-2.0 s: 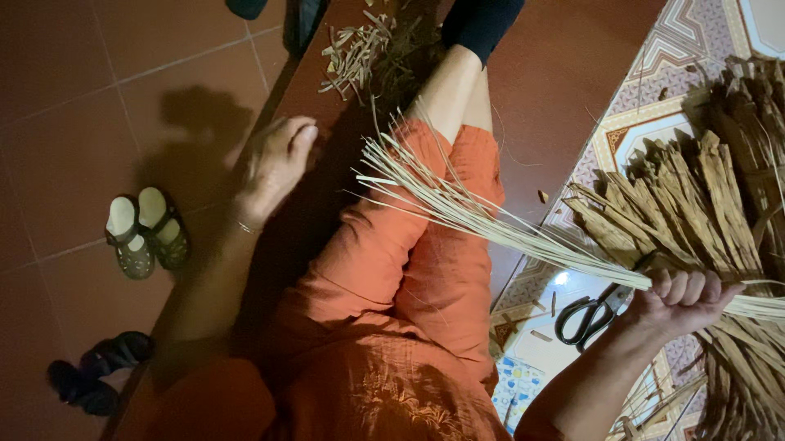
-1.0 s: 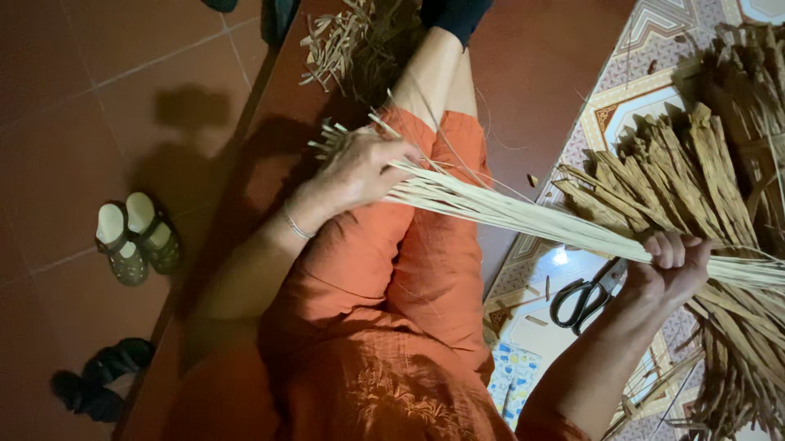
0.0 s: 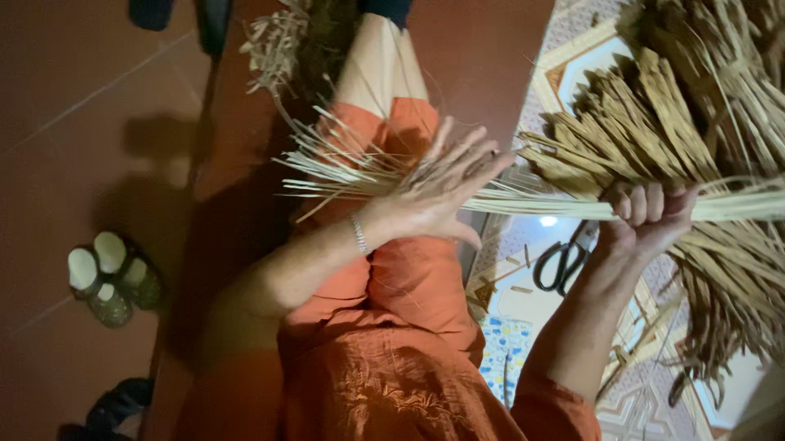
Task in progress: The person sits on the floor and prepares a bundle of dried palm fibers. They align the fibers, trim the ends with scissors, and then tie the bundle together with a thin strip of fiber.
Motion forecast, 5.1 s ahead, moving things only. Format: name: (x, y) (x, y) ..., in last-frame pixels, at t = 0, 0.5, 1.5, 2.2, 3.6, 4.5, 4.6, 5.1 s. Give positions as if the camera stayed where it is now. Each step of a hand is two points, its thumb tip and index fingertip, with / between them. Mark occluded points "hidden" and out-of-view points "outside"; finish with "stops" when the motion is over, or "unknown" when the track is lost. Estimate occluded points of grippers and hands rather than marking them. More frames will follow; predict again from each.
bundle of pale palm fibers: (589, 209) (541, 204) (591, 169) (498, 207) (457, 71) (484, 196) (484, 209) (487, 193)
left hand: (473, 245)/(508, 151) (445, 221)/(436, 197) (421, 193)/(425, 180) (272, 232)/(271, 221) (387, 92)/(367, 121) (418, 224)/(440, 204) (424, 240)/(441, 219) (350, 234)/(357, 217)
right hand: (712, 184)/(679, 197) (639, 170)/(624, 195) outside (768, 155)/(763, 147) outside (497, 178)/(477, 156) (498, 174)/(477, 172) (493, 167)/(484, 189)

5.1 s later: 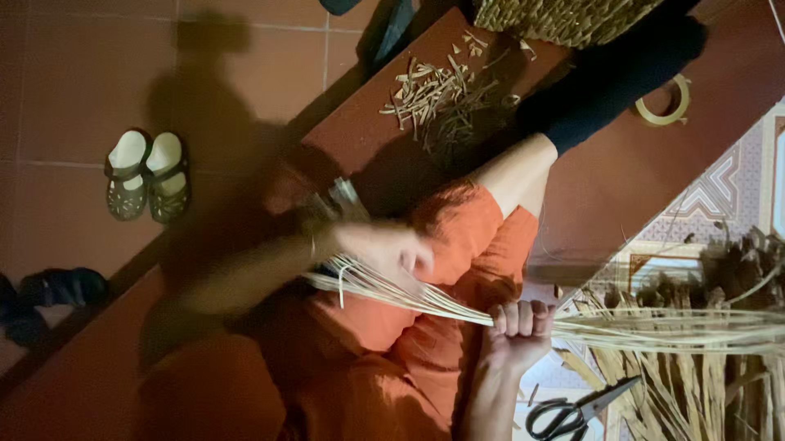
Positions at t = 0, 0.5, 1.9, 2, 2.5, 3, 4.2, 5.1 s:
bundle of pale palm fibers: (540, 325) (531, 340) (575, 335) (578, 337) (554, 309) (532, 284) (463, 195) (457, 159)
left hand: (410, 288)/(421, 275) (426, 116)/(433, 93) (537, 294)/(557, 286) (538, 299)/(562, 274) (475, 303)/(468, 295) (464, 281)/(454, 272) (386, 204)/(378, 202) (387, 189)/(377, 194)
right hand: (556, 307)/(540, 320) (545, 326)/(530, 332) (557, 307)/(526, 310) (556, 305)/(531, 306) (542, 289)/(517, 281) (583, 361)/(566, 333) (557, 382)/(532, 333) outside/(524, 440)

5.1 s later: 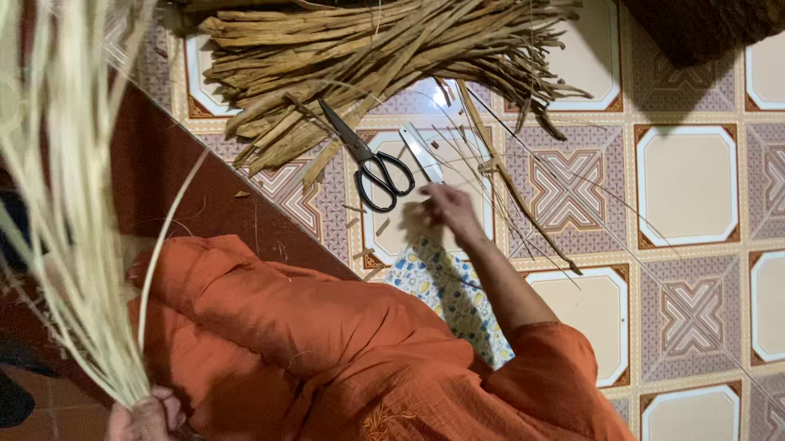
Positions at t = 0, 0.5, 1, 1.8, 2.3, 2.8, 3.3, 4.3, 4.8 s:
bundle of pale palm fibers: (104, 325) (112, 332) (110, 329) (195, 290) (180, 290) (178, 277) (183, 278) (191, 277) (181, 277)
thin brown fiber strip: hidden hidden hidden hidden hidden hidden (229, 179) (245, 197) (245, 197)
left hand: (144, 397)/(160, 398) (164, 406)/(171, 397) (152, 391)/(167, 393) (201, 361)/(212, 358) (197, 363)/(203, 374) (193, 354)/(197, 349) (197, 350)/(204, 359) (204, 345)/(207, 353) (198, 348)/(203, 347)
right hand: (432, 187)/(422, 192) (470, 129)/(464, 133) outside (365, 187)/(366, 183) (260, 167)/(256, 162) (250, 156)/(247, 148) (279, 169)/(262, 155) (313, 150)/(312, 147) (315, 155)/(315, 157)

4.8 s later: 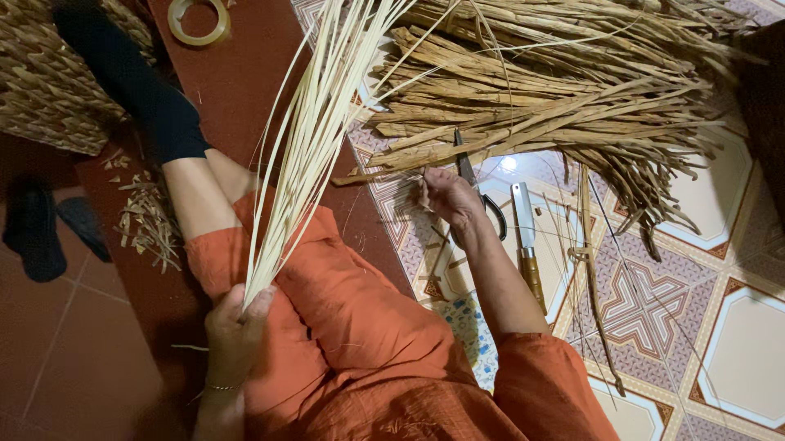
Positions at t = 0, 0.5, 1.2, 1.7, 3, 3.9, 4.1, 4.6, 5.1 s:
bundle of pale palm fibers: (280, 227) (278, 225) (274, 219) (246, 206) (245, 192) (252, 192) (251, 195) (265, 202) (266, 199)
left hand: (266, 295)/(268, 296) (266, 289)/(270, 291) (271, 280)/(271, 281) (248, 280)/(246, 276) (244, 274)/(244, 277) (248, 273)/(246, 273) (248, 276)/(247, 276) (259, 276)/(257, 270) (260, 279)/(260, 275)
right hand: (426, 172)/(426, 174) (422, 186)/(424, 187) (386, 224)/(390, 219) (560, 146)/(557, 142) (590, 145)/(608, 140) (623, 149)/(621, 151) (620, 129)/(608, 152) (612, 120)/(612, 143) (616, 156)/(616, 160)

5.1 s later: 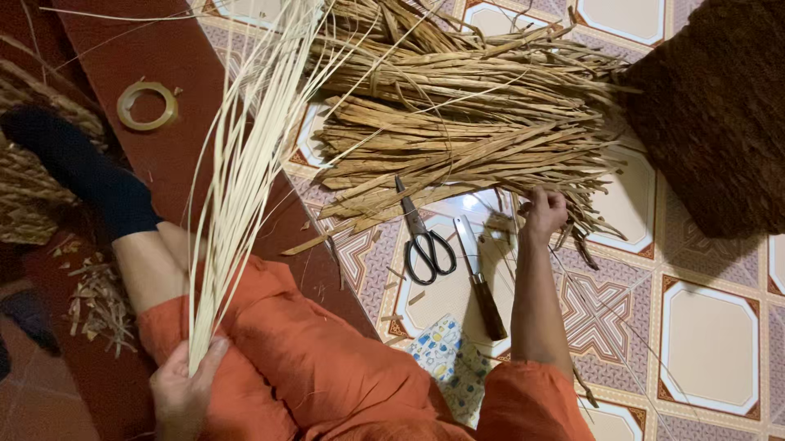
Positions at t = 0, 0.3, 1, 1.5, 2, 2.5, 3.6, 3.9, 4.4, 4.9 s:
bundle of pale palm fibers: (221, 263) (225, 268) (276, 242) (257, 251) (252, 254) (254, 253) (261, 256) (266, 255) (249, 261) (255, 263)
black-handled scissors: (420, 233) (420, 233) (420, 233) (418, 242) (443, 252) (453, 304) (373, 310) (373, 306) (393, 271) (393, 263)
thin brown fiber strip: (313, 241) (313, 241) (304, 271) (294, 277) (296, 275) (305, 276) (310, 280) (314, 280) (297, 285) (298, 288)
left hand: (219, 345)/(220, 341) (226, 337)/(230, 334) (266, 318)/(266, 317) (256, 308)/(256, 310) (255, 307)/(256, 307) (259, 303)/(253, 312) (263, 306)/(262, 312) (270, 307)/(269, 311) (251, 313)/(248, 321) (256, 318)/(259, 322)
right hand: (538, 181)/(539, 185) (425, 240)/(425, 238) (301, 292)/(298, 282) (433, 266)/(436, 245) (447, 266)/(450, 244) (460, 316)/(457, 304) (395, 318)/(371, 300) (386, 308)/(368, 302) (400, 292)/(405, 265) (401, 277)/(406, 260)

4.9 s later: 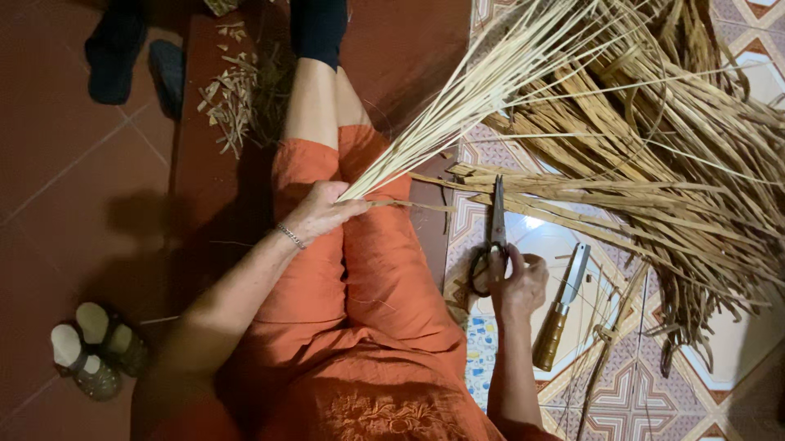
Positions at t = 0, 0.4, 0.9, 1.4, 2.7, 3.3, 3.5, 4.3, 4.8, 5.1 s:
bundle of pale palm fibers: (392, 159) (393, 164) (395, 170) (401, 171) (397, 153) (405, 158) (393, 143) (407, 173) (409, 160) (405, 169)
thin brown fiber strip: (402, 203) (390, 205) (375, 223) (374, 226) (368, 213) (375, 219) (389, 222) (367, 187) (365, 205) (361, 202)
left hand: (365, 206)/(361, 210) (367, 211)/(362, 215) (372, 217)/(370, 217) (372, 218)/(369, 218) (366, 203)/(363, 203) (368, 211)/(363, 208) (348, 178)/(342, 181) (370, 201)/(365, 194) (365, 192)/(361, 191) (364, 201)/(363, 198)
right hand: (491, 257)/(507, 246) (414, 207)/(406, 204) (387, 215)/(388, 220) (386, 221)/(389, 208) (502, 256)/(502, 238) (370, 227)/(364, 227) (393, 240)/(386, 236) (381, 204)/(375, 204) (379, 225)/(368, 211) (369, 217)/(353, 206)

